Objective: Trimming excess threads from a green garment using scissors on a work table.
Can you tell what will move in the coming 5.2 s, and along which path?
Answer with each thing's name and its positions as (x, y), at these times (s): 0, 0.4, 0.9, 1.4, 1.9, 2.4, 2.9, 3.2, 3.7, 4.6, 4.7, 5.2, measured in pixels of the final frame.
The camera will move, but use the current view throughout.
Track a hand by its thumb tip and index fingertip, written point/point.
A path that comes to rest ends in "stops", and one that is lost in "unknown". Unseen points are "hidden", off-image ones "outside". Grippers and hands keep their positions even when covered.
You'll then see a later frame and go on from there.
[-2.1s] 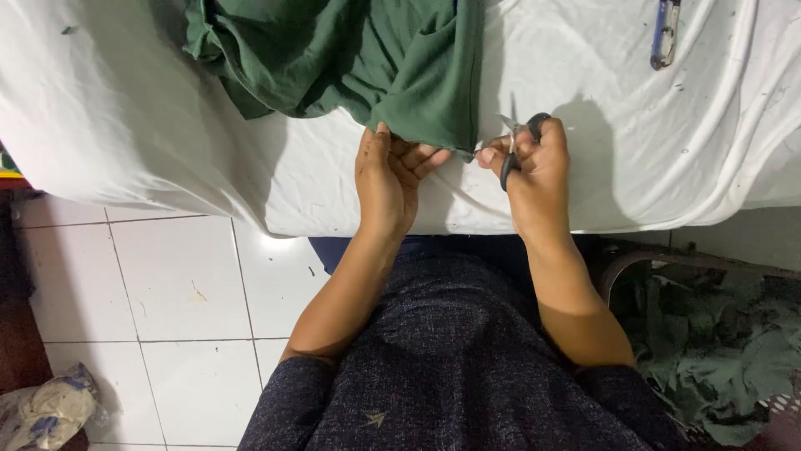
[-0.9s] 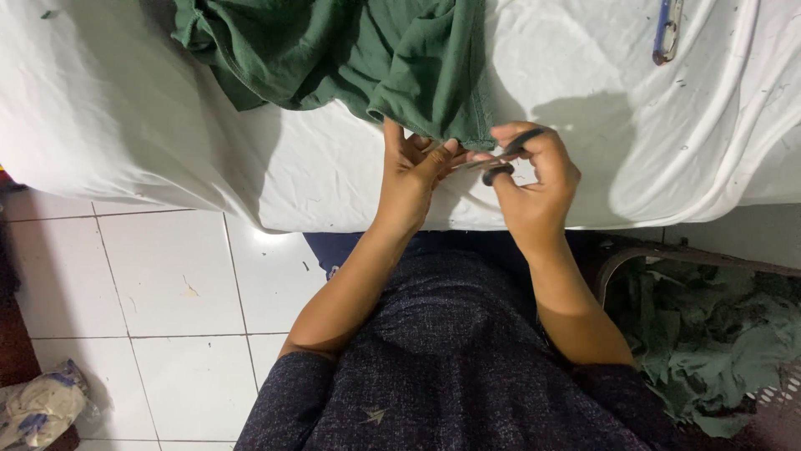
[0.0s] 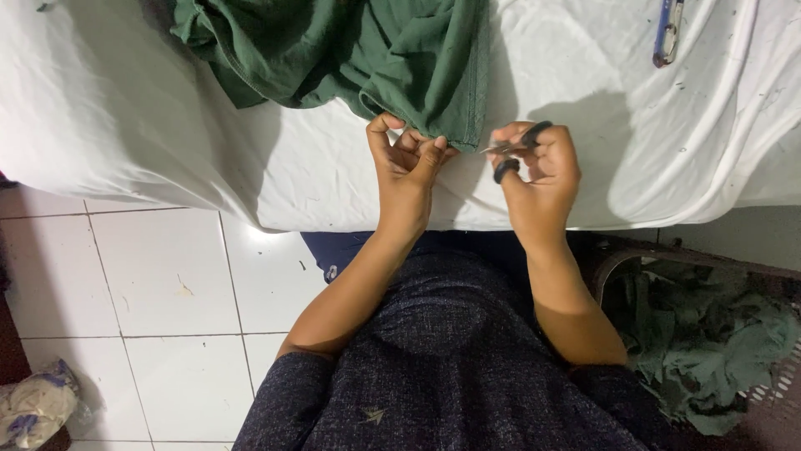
green shirt: (350, 50) (352, 49) (351, 47) (358, 41) (357, 53) (342, 56) (339, 52) (345, 50) (341, 63) stops
black-handled scissors: (511, 149) (523, 152) (531, 148) (509, 156) (606, 177) (552, 133) (533, 150) (563, 144) (522, 142) (489, 155) (493, 162) (481, 171)
left hand: (437, 138)/(400, 124) (437, 140)/(399, 123) (438, 144)/(385, 101) (444, 142)/(439, 89) (446, 158)/(442, 169) (435, 141)/(432, 148) (424, 120)/(422, 129) (440, 147)/(445, 139) (458, 164)/(461, 149) (445, 146)/(453, 142) stops
right hand: (490, 145)/(515, 142) (495, 142)/(520, 143) (497, 136)/(529, 137) (493, 154)/(522, 146) (535, 156)/(596, 147) (513, 117)/(559, 119) (484, 137)/(529, 131) (497, 143)/(553, 130) (474, 141)/(519, 128) (478, 178)/(512, 148) (478, 180)/(509, 162) (489, 180)/(503, 177)

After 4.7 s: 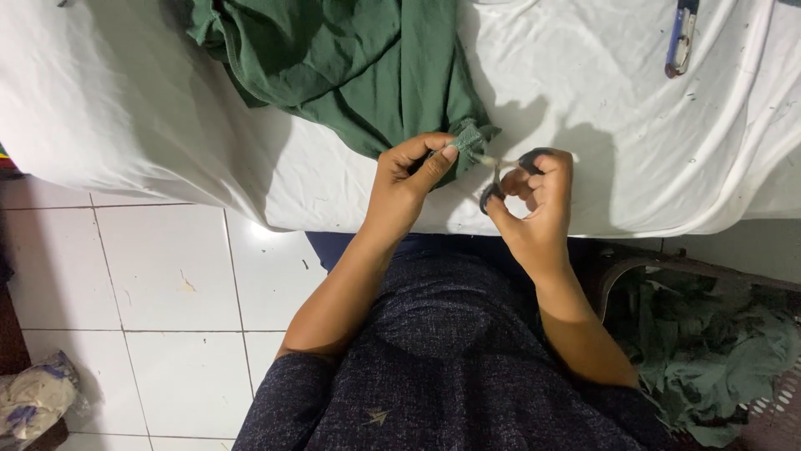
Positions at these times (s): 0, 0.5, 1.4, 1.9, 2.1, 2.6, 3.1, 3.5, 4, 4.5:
black-handled scissors: (503, 168) (490, 177) (477, 173) (477, 170) (478, 170) (488, 169) (477, 173) (479, 172) (481, 172) (524, 142)
left hand: (454, 150)/(461, 147) (458, 154)/(466, 151) (446, 141)/(453, 139) (441, 138)/(446, 138) (440, 139)/(445, 137) (441, 139)/(448, 127) (435, 141)/(440, 137) (435, 141)/(440, 141) (434, 145)/(441, 141) (481, 201)/(487, 182)
right hand: (487, 186)/(519, 169) (498, 186)/(513, 184) (476, 187)/(500, 188) (479, 185)/(502, 189) (481, 184)/(499, 190) (485, 184)/(504, 197) (484, 191)/(502, 195) (489, 182)/(506, 196) (486, 189)/(504, 200) (490, 157)/(515, 153)

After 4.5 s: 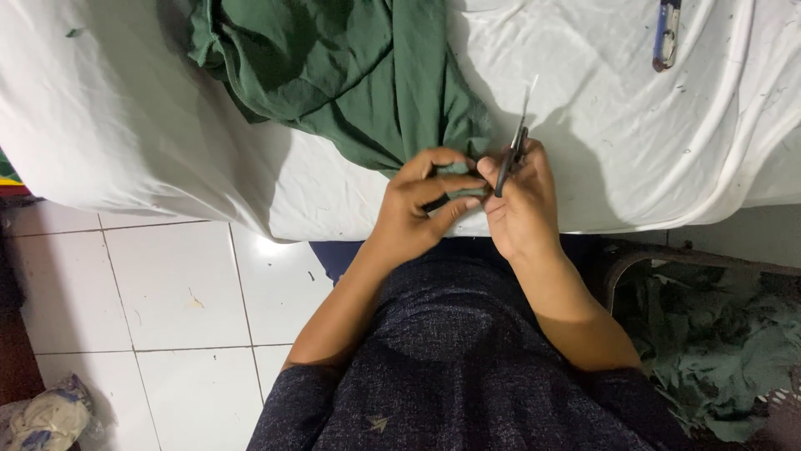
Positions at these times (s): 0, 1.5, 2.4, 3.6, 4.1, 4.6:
green shirt: (350, 75) (406, 21) (418, 31) (415, 27) (422, 22) (426, 24)
black-handled scissors: (517, 140) outside (422, 116) (517, 127) (565, 20) (579, 61)
left hand: (478, 199)/(483, 180) (302, 170)/(320, 154) (313, 171)/(312, 130) (384, 136)/(381, 146) (423, 113)/(409, 83) (405, 129)/(360, 84)
right hand: (485, 157)/(509, 152) outside (416, 107)/(424, 89) (485, 132)/(522, 121) (559, 44)/(600, 21) (535, 77)/(590, 44)

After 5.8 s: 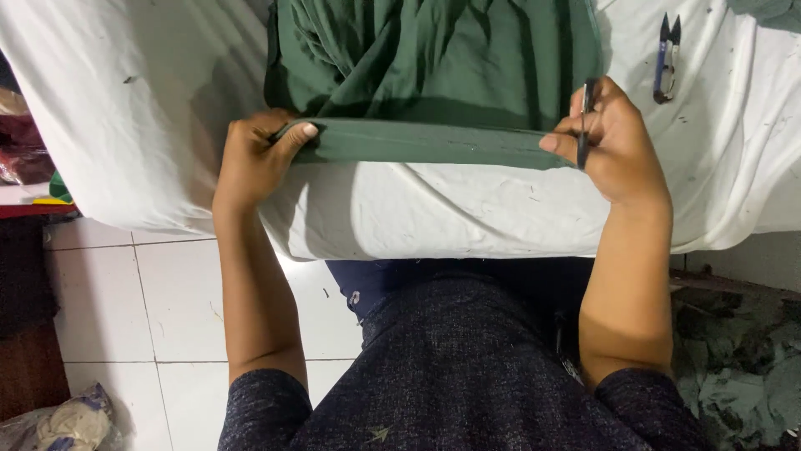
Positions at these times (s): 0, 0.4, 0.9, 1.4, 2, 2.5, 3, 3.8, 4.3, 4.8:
green shirt: (432, 69) (432, 76) (428, 75) (424, 84) (424, 80) (441, 85) (441, 57) (432, 95) (434, 88) (430, 88)
black-handled scissors: (584, 123) (544, 135) (565, 59) (543, 61) (568, 75) (532, 214) (585, 150) (570, 175) (581, 113) (626, 182)
left hand: (314, 126)/(285, 152) (293, 107)/(296, 116) (332, 127)/(345, 120) (415, 145)/(412, 142) (420, 220)/(421, 231) (412, 120)/(426, 143) (384, 59)/(375, 79) (339, 159)/(307, 155) (426, 164)/(424, 153) (430, 187)/(423, 187)
right hand: (542, 137)/(579, 113) (540, 149)/(567, 121) (566, 79)/(598, 57) (548, 85)/(571, 60) (559, 76)/(588, 76) (520, 195)/(544, 196) (589, 151)/(599, 138) (568, 171)/(585, 162) (574, 119)/(598, 111) (576, 180)/(615, 177)

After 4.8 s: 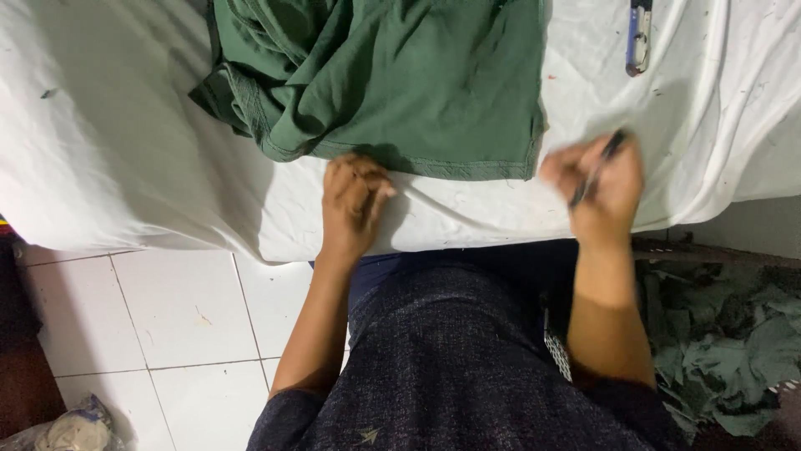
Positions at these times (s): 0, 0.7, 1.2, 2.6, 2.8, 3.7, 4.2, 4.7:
green shirt: (386, 78) (387, 73) (380, 60) (394, 101) (393, 111) (417, 33) (414, 85) (410, 119)
black-handled scissors: (597, 168) (579, 174) (560, 148) (588, 161) (546, 108) outside (605, 102) (603, 137)
left hand: (394, 185)/(388, 185) (453, 184)/(459, 159) (444, 184)/(449, 184) (371, 211)/(378, 212) (428, 248)/(424, 239) unknown
right hand: (547, 168)/(586, 163) (538, 179)/(596, 140) (520, 161)/(571, 150) (551, 170)/(587, 159) (513, 126)/(566, 104) outside (548, 124)/(579, 100) (574, 137)/(586, 132)

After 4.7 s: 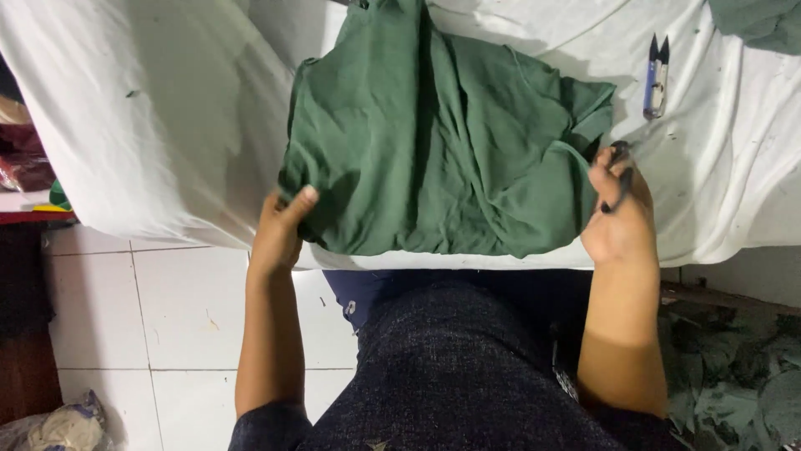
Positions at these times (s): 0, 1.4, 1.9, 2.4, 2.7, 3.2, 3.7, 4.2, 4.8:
green shirt: (441, 144) (454, 164) (454, 175) (452, 180) (450, 180) (452, 182) (450, 180) (462, 181) (448, 180)
black-handled scissors: (619, 173) (578, 147) (629, 212) (517, 177) (566, 188) (497, 216) (594, 133) (708, 145) (463, 146)
left hand: (315, 192)/(319, 176) (341, 193)/(329, 184) (322, 213)/(333, 214) (373, 176)/(356, 142) (323, 189)/(324, 177) (431, 168)/(449, 136) (436, 152)/(445, 146) (369, 149)/(382, 130) (354, 161)/(324, 130)
right hand: (592, 171)/(603, 168) (549, 159)/(603, 134) (598, 182)/(636, 187) (515, 184)/(530, 161) (544, 182)/(570, 178) (509, 201)/(515, 189) (575, 148)/(624, 130) (658, 120)/(710, 140) (460, 162)/(478, 120)

